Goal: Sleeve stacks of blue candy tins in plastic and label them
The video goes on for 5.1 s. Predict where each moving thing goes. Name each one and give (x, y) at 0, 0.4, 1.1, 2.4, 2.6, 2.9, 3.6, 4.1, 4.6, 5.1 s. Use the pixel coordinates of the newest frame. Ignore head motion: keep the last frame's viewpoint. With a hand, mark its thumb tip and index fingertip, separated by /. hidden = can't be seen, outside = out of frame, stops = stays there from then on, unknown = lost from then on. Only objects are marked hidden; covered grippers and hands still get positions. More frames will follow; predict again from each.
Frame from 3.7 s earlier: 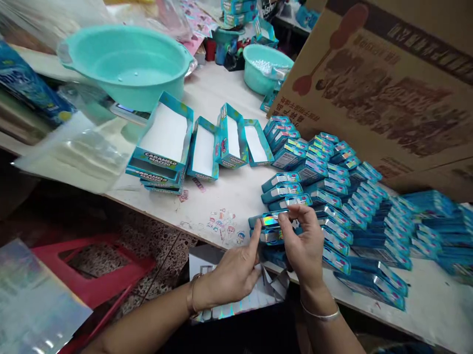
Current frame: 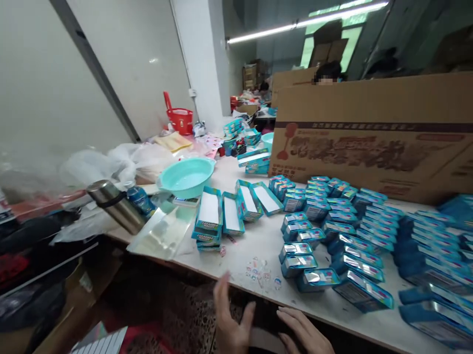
teal display tray: (209, 208) (212, 207) (251, 282) (282, 274) (283, 273) (285, 274) (281, 273) (282, 271) (269, 272) (283, 254)
pack of blue candy tins: (298, 260) (298, 260) (299, 271) (277, 243) (276, 243) (278, 247) (277, 240) (279, 240) (267, 243) (279, 225)
pack of blue candy tins: hidden hidden hidden hidden hidden hidden (313, 233) (313, 233) (299, 236) (319, 236)
left hand: (238, 296)/(223, 275) (215, 226)/(209, 216) (241, 328)/(243, 325) (274, 305)/(276, 307) (276, 306)/(278, 309) (278, 305)/(279, 308) (272, 265)/(267, 230) (272, 259)/(268, 232) (259, 265)/(257, 241) (272, 249)/(265, 224)

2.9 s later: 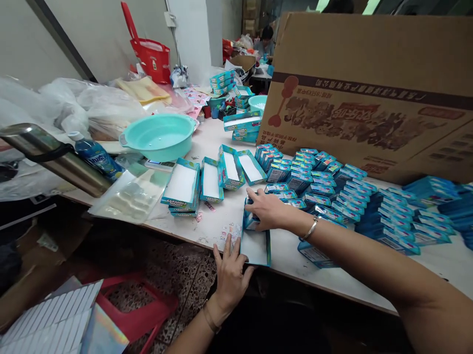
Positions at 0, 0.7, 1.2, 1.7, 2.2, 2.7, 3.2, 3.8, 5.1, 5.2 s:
teal display tray: (256, 238) (254, 236) (255, 235) (243, 236) (257, 221) (257, 227) (256, 226) (257, 222) (258, 225) (263, 221)
pack of blue candy tins: (253, 214) (253, 208) (256, 208) (243, 210) (258, 194) (259, 189) stops
pack of blue candy tins: hidden (289, 203) (289, 203) (276, 204) (294, 206) (256, 222) (255, 223) (254, 218) (260, 217) (263, 219)
left hand: (246, 262)/(246, 265) (246, 230)/(245, 198) (247, 225)/(246, 200) (233, 230)/(234, 208) (247, 216)/(244, 192) (247, 226)/(249, 205) (244, 234)/(248, 208) (258, 237)/(256, 222) (263, 242)/(238, 211) (257, 230)/(234, 205)
right hand: (256, 227)/(248, 211) (265, 223)/(250, 200) (265, 224)/(257, 192) (280, 215)/(259, 183) (300, 216)/(281, 179) (261, 235)/(244, 199) (265, 236)/(244, 206) (262, 230)/(239, 216) (260, 232)/(254, 211) (274, 220)/(274, 202)

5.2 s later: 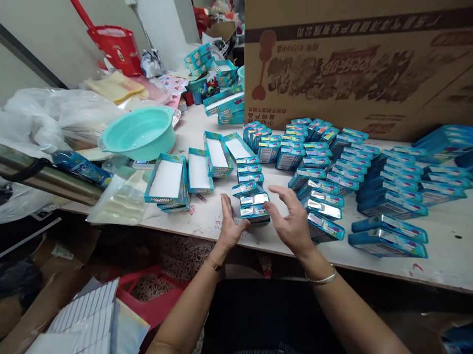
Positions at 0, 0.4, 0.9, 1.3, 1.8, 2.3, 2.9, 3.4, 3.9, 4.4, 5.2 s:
teal display tray: (253, 205) (252, 199) (252, 205) (251, 204) (251, 210) (234, 210) (234, 210) hidden hidden hidden hidden
teal display tray: (217, 153) (217, 153) (217, 153) (217, 153) (215, 149) (283, 184) (274, 210) (272, 216) stops
pack of blue candy tins: (249, 171) (249, 168) (249, 171) (247, 168) (248, 175) (228, 170) stops
pack of blue candy tins: (253, 203) (253, 196) (252, 205) (251, 202) (252, 205) (230, 203) stops
pack of blue candy tins: (324, 212) (324, 212) (324, 212) (324, 212) (324, 212) (324, 212) (313, 218) (314, 220) (336, 239) (321, 241) (320, 248)
pack of blue candy tins: (307, 180) (307, 180) (307, 180) (307, 180) (307, 180) (307, 180) (307, 180) (312, 184) (314, 197) (330, 202) (338, 201)
left hand: (246, 215)/(224, 193) (243, 197)/(234, 179) (236, 184)/(238, 177) (245, 184)/(242, 175) (218, 166)/(223, 166) (289, 234)/(300, 235) (283, 231)/(290, 212) (314, 193)/(318, 172) (311, 211)/(331, 193) (328, 211)/(353, 176) (337, 213)/(353, 179)

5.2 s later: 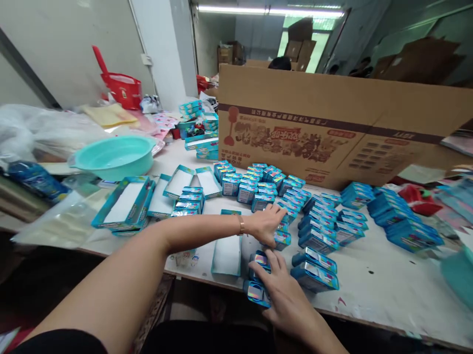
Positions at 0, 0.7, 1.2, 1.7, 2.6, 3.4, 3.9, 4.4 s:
teal display tray: (228, 249) (228, 249) (228, 249) (228, 249) (235, 246) (226, 243) (209, 233) (209, 231)
pack of blue candy tins: (259, 279) (233, 250) (223, 250) (228, 245) (235, 245) (228, 243) (208, 229) (208, 233)
pack of blue candy tins: (279, 234) (234, 210) (231, 215) (233, 212) (234, 214) (230, 211) (213, 201) (214, 196)
left hand: (274, 244)/(286, 215) (229, 228)/(240, 202) (225, 228)/(248, 203) (223, 225)/(247, 205) (221, 231)/(246, 203) (237, 221)/(237, 198) (213, 198)/(213, 178) (164, 179)/(168, 176)
right hand: (273, 309)/(249, 264) (238, 267)/(240, 239) (235, 269)/(213, 237) (240, 256)/(224, 229) (240, 269)/(234, 230) (235, 230)/(241, 221) (219, 223)/(226, 213) (229, 259)/(228, 249)

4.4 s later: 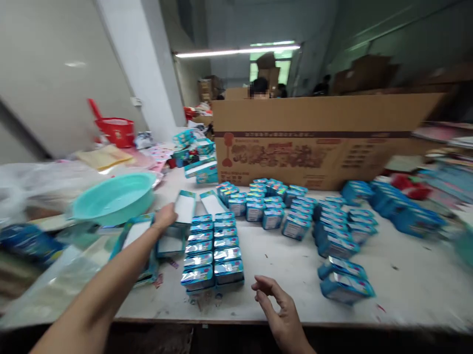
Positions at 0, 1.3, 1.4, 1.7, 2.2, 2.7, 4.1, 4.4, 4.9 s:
teal display tray: (184, 208) (284, 279) (284, 279) (284, 279) (284, 279) (284, 279) (293, 281) (294, 274) (292, 271)
pack of blue candy tins: (345, 279) (339, 272) (340, 272) (341, 275) (338, 272) (367, 288) (298, 287) (293, 277) (292, 278)
pack of blue candy tins: (296, 225) (295, 225) (295, 225) (296, 226) (299, 226) (284, 246) (295, 242) stops
left hand: (172, 214)/(175, 209) (295, 235)/(305, 206) (297, 237)/(306, 209) (297, 236)/(306, 211) (302, 238)/(311, 214) (283, 263)/(297, 232) (277, 262)/(280, 229) (278, 287)/(281, 260) (290, 303)/(281, 264)
right hand: (260, 291)/(254, 279) (348, 297)/(325, 244) (356, 300)/(326, 248) (357, 302)/(325, 251) (351, 295)/(323, 249) (371, 304)/(358, 252) (307, 307)/(286, 261) (302, 299)/(281, 260) (285, 285)/(284, 266)

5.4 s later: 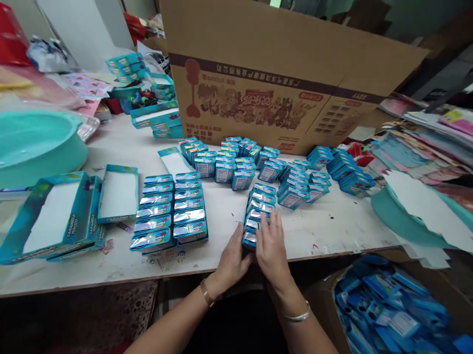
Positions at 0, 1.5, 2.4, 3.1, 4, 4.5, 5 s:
teal display tray: (258, 226) (224, 223) stops
teal display tray: (119, 194) (118, 192) (259, 216) (258, 226) stops
pack of blue candy tins: (256, 228) (224, 225) stops
pack of blue candy tins: (262, 198) (223, 197) stops
pack of blue candy tins: (293, 194) (293, 194) (293, 194) (291, 190) (291, 194) (314, 219) (273, 231)
pack of blue candy tins: (271, 169) (271, 169) (271, 169) (275, 168) (273, 171) (276, 178) (263, 197)
left hand: (249, 251)/(243, 222) (116, 212)/(119, 187) (266, 252)/(272, 246) (270, 174)/(283, 158) (272, 177)/(279, 169) (281, 188)/(280, 173) (269, 206)/(269, 191)
right hand: (257, 230)/(260, 210) (251, 193)/(249, 193) (309, 203)/(319, 180) (285, 201)/(290, 177) (292, 205)/(286, 178) (314, 231)/(313, 199) (285, 244)/(259, 216)

